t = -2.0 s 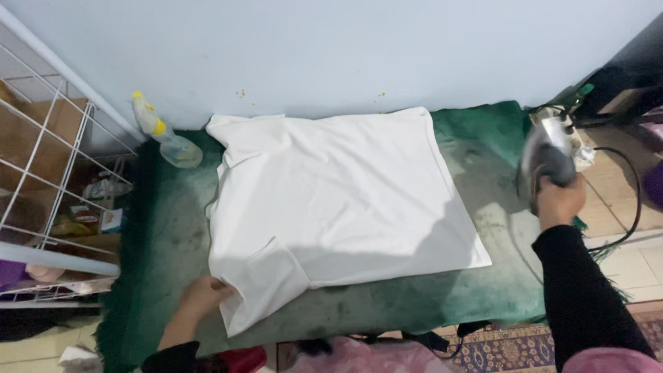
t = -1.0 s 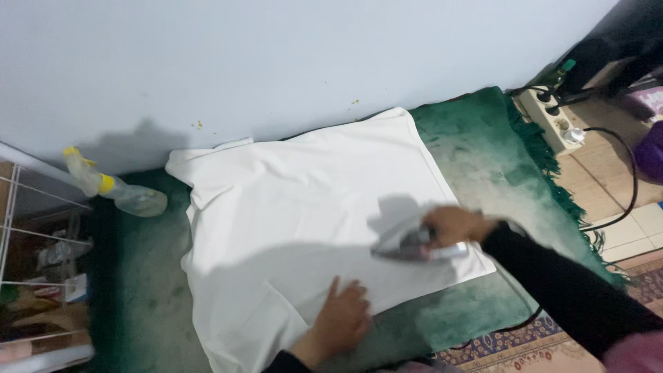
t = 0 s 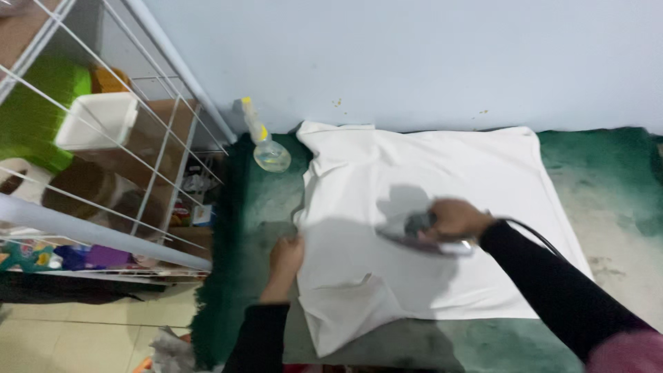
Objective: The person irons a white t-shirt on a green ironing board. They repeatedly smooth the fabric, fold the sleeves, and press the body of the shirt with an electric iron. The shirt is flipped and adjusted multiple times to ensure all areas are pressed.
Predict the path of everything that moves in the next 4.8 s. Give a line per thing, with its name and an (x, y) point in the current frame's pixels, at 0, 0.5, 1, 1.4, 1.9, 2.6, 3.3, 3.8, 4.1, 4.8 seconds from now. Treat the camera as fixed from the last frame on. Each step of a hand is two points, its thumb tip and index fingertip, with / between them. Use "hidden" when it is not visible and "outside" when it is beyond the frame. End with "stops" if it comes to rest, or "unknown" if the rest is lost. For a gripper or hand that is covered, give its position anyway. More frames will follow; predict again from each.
grey electric iron: (425, 233) (431, 266) (404, 262) (403, 217) (344, 217) (351, 215) (356, 228) (361, 272) (324, 231) (339, 239)
white t-shirt: (425, 223) (434, 223) (437, 227) (427, 222) (425, 221) (412, 222) (418, 220) (420, 223) (406, 222) (405, 229)
left hand: (304, 237)/(298, 245) (296, 222)/(288, 216) (318, 173)/(314, 163) (294, 167)/(292, 162) (294, 221)/(287, 225) (316, 311)/(311, 301) (309, 225)/(308, 236) (294, 227)/(286, 226) (304, 263)/(293, 266) (318, 314)/(321, 307)
right hand: (424, 239)/(438, 228) (429, 268)/(439, 260) (400, 269)/(405, 260) (404, 211)/(413, 204) (327, 201)/(354, 204) (341, 206)/(360, 202) (348, 221)/(366, 217) (357, 292)/(365, 277) (317, 231)/(326, 214) (331, 236)/(338, 218)

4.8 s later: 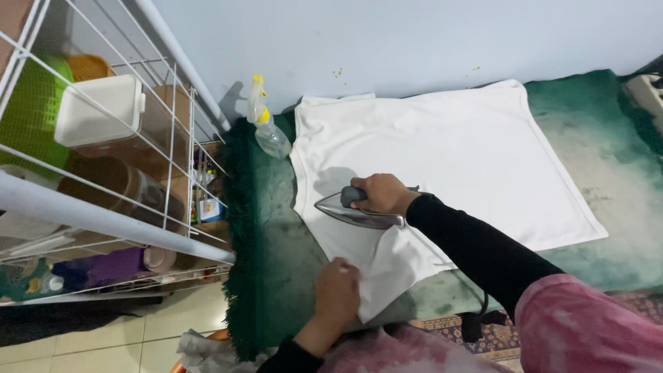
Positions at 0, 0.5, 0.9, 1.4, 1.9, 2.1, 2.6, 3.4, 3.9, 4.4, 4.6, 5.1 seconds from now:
grey electric iron: (360, 207) (375, 214) (381, 222) (373, 249) (328, 247) (350, 230) (326, 220) (447, 206) (575, 211) (472, 233) (454, 255) (484, 239)
left hand: (355, 281)/(356, 274) (344, 269)/(338, 286) (345, 269)/(341, 283) (301, 262)/(305, 267) (301, 192)/(288, 198) (302, 200)/(290, 199) (292, 195)/(285, 197) (315, 221)/(291, 210) (326, 234)/(309, 243) (313, 242)/(304, 246) (317, 243)/(308, 245) (401, 236)/(392, 211)
right hand: (354, 205)/(355, 187) (367, 211)/(371, 195) (374, 217)/(384, 208) (375, 257)/(368, 239) (323, 257)/(320, 240) (346, 234)/(345, 220) (316, 193)/(317, 205) (441, 187)/(458, 171) (570, 191)/(582, 183) (467, 240)/(460, 220) (450, 269)/(442, 248) (477, 247)/(479, 234)

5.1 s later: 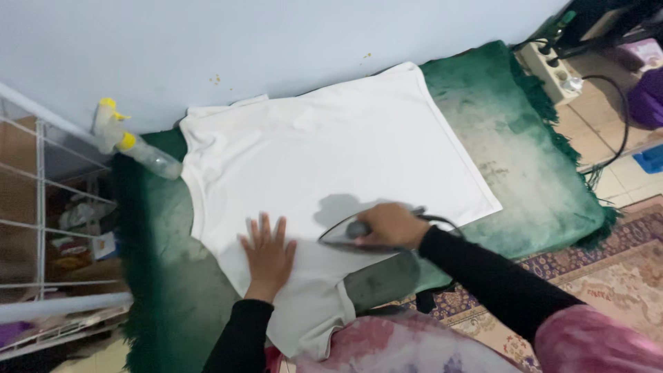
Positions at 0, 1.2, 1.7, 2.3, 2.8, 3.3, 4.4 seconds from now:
grey electric iron: (366, 232) (396, 242) (495, 194) (443, 197) (444, 113) (370, 197) (277, 164)
left hand: (294, 242)/(282, 217) (324, 246)/(314, 220) (364, 257)/(355, 230) (387, 260)/(386, 233) (386, 257)/(382, 231) (253, 247)/(233, 230) (180, 245)/(139, 243)
right hand: (357, 243)/(363, 227) (387, 254)/(400, 240) (488, 176)/(506, 175) (440, 201)/(442, 181) (431, 98)/(442, 96) (363, 206)/(370, 193) (261, 160)/(275, 147)

